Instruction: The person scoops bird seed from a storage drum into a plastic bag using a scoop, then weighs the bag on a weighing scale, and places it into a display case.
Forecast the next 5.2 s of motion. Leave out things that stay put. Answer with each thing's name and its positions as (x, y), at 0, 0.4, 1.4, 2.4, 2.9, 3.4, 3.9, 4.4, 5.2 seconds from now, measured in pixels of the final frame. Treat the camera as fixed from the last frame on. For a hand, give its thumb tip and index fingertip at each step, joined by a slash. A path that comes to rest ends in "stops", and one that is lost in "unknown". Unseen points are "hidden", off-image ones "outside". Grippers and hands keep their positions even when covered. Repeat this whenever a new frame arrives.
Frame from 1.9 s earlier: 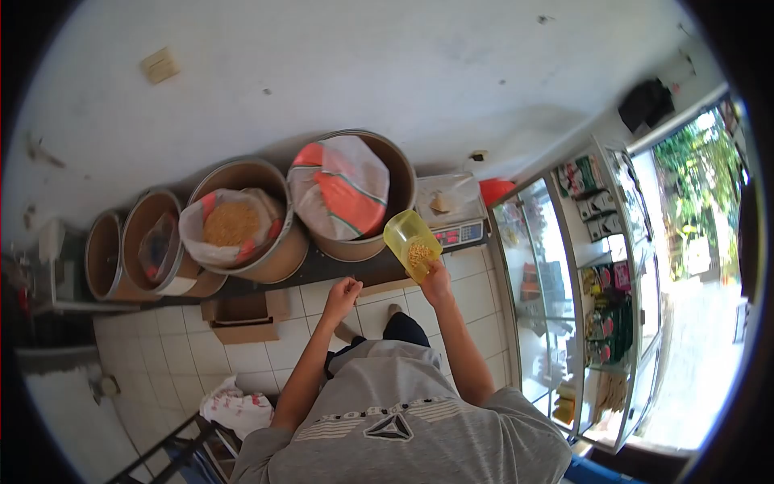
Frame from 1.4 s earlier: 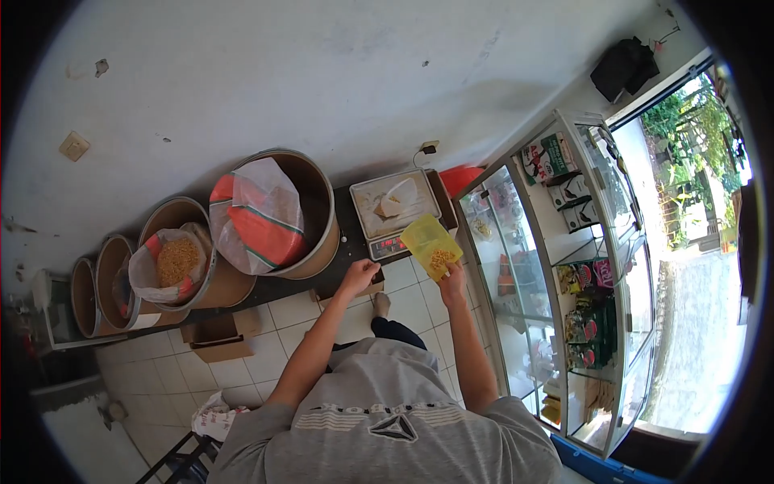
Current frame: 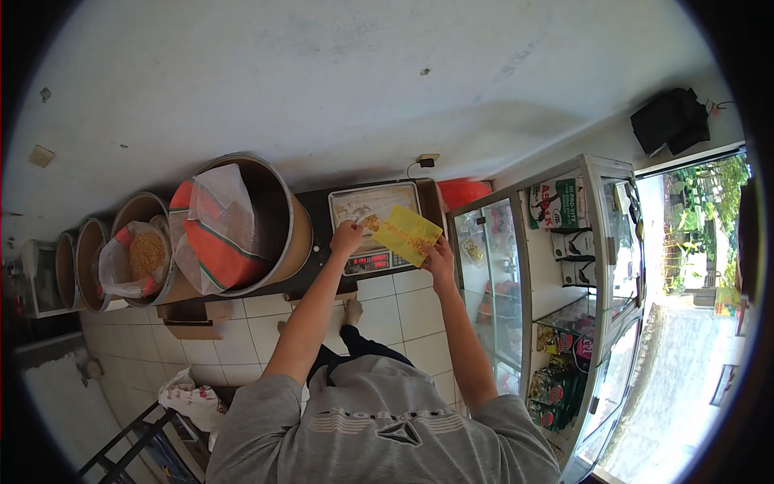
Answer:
left hand: (361, 226)/(356, 232) (362, 226)/(354, 234) (361, 229)/(355, 233) (360, 227)/(352, 234) (360, 225)/(351, 226) (347, 228)/(343, 234) (324, 320)/(326, 324) (300, 302)/(303, 305) (317, 305)/(319, 310)
right hand: (426, 244)/(433, 234) (426, 241)/(432, 231) (429, 242)/(433, 233) (426, 246)/(432, 239) (428, 252)/(430, 244) (433, 261)/(433, 251) (427, 260)/(426, 248) (423, 260)/(427, 250) (420, 253)/(422, 245)

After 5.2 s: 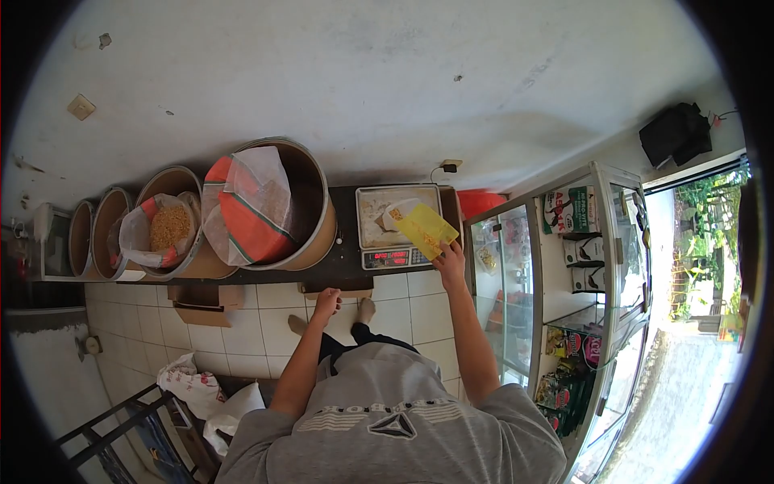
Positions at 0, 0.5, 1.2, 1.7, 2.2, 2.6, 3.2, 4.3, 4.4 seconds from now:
yellow plastic scoop: (427, 230) (430, 232) (387, 245) (212, 258) (159, 243) (153, 234) (149, 236) hidden hidden
left hand: (339, 290)/(341, 295) (339, 288)/(342, 292) (306, 296)/(311, 299) (200, 314)/(205, 315) (164, 318)/(170, 318) (143, 285)/(148, 285) (140, 272)/(144, 271) (120, 370)/(123, 367) (120, 379)/(122, 377)
right hand: (444, 242)/(445, 236) (447, 245)/(446, 239) (403, 260)/(397, 245) (231, 269)/(232, 253) (166, 245)/(171, 229) (156, 233)/(153, 215) (150, 241)/(144, 238) (105, 233)/(109, 224) (92, 256)/(91, 249)

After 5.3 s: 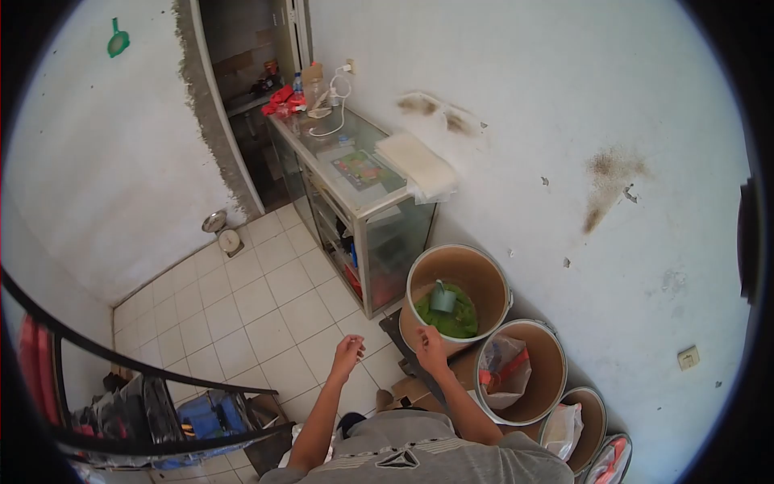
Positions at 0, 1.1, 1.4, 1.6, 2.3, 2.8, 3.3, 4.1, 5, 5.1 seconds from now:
empty clear plastic bag: hidden hidden (424, 185) (423, 191) (439, 220) (458, 340) (421, 479) outside outside outside
left hand: (360, 341)/(364, 342) (407, 175)/(408, 175) (413, 190)/(416, 192) (412, 195)/(416, 198) (429, 246)/(434, 235) (434, 374)/(447, 360) (410, 476)/(414, 472) outside outside outside
right hand: (422, 338)/(420, 331) (435, 197)/(438, 185) (436, 192)/(436, 184) (436, 191)/(435, 186) (455, 235)/(448, 241) (452, 375)/(443, 379) outside outside outside outside

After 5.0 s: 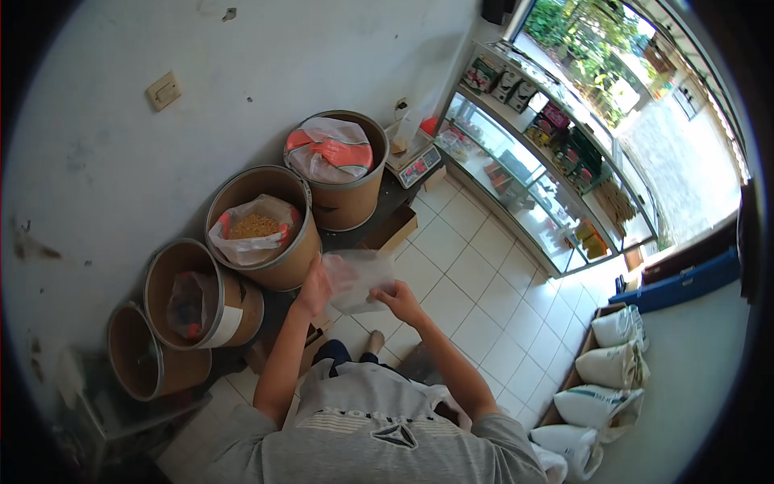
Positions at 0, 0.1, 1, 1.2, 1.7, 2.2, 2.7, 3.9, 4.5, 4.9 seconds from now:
clear plastic bag with seed: (403, 134) (403, 134) (403, 134) (403, 134) (403, 134) (403, 134) (403, 134) (401, 135) (388, 136) (385, 138)
empty clear plastic bag: (357, 280) (365, 264) (316, 180) (322, 162) stops
left hand: (323, 255)/(345, 261) (319, 258)/(337, 257) (290, 172)/(285, 172) (295, 149)/(293, 152) (297, 145)/(286, 141) (405, 207)/(405, 209) (438, 194)/(437, 197) (416, 121)/(406, 108) (399, 124)/(396, 126) (402, 140)/(392, 136)
right hand: (373, 295)/(371, 291) (376, 279)/(372, 278) (326, 156)/(330, 153) (325, 135)/(328, 135) (338, 127)/(341, 120) (440, 202)/(439, 202) (483, 216)/(480, 217) (428, 115)/(422, 104) (413, 118)/(412, 118) (419, 128)/(416, 124)

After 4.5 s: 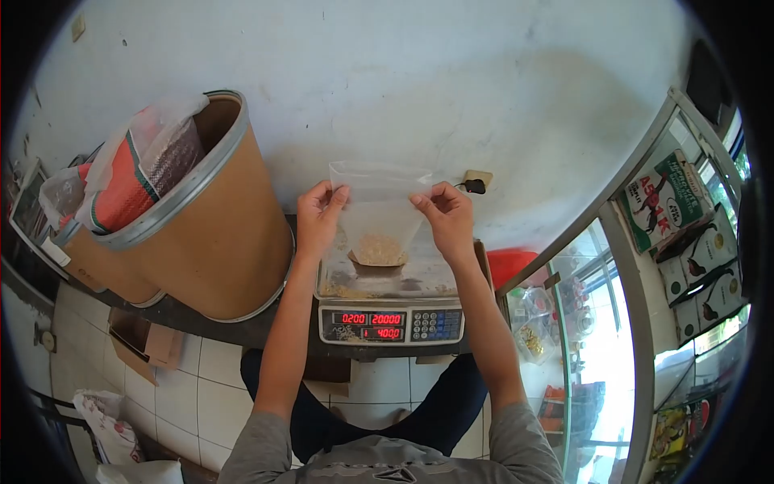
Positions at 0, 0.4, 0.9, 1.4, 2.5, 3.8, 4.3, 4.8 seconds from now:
clear plastic bag with seed: (379, 218) (378, 222) (377, 223) (377, 222) (380, 220) (382, 218) (382, 216) (384, 239)
left hand: (348, 189)/(349, 192) (351, 238)/(341, 215) (362, 254)/(348, 226) (362, 256)/(348, 226) (351, 230)/(345, 233) (347, 232)/(347, 231) (350, 219)/(348, 218) (355, 231)/(351, 232)
right hand: (415, 197)/(418, 198) (421, 238)/(427, 225) outside outside/(369, 481) (411, 232)/(412, 227) (406, 229)/(404, 229) (409, 223)/(405, 225) (415, 229)/(415, 231)

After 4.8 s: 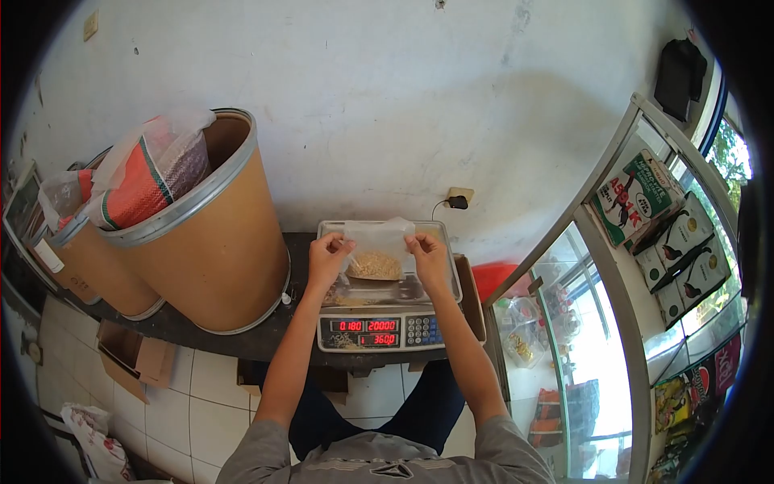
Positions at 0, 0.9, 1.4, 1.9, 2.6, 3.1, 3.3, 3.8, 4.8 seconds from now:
left hand: (351, 242)/(348, 243) (346, 226)/(356, 228) (354, 234)/(356, 239) (350, 232)/(353, 239) (345, 232)/(351, 243) (363, 253)/(363, 255) (355, 251)/(356, 254) (347, 242)/(353, 257) (358, 237)/(362, 245)

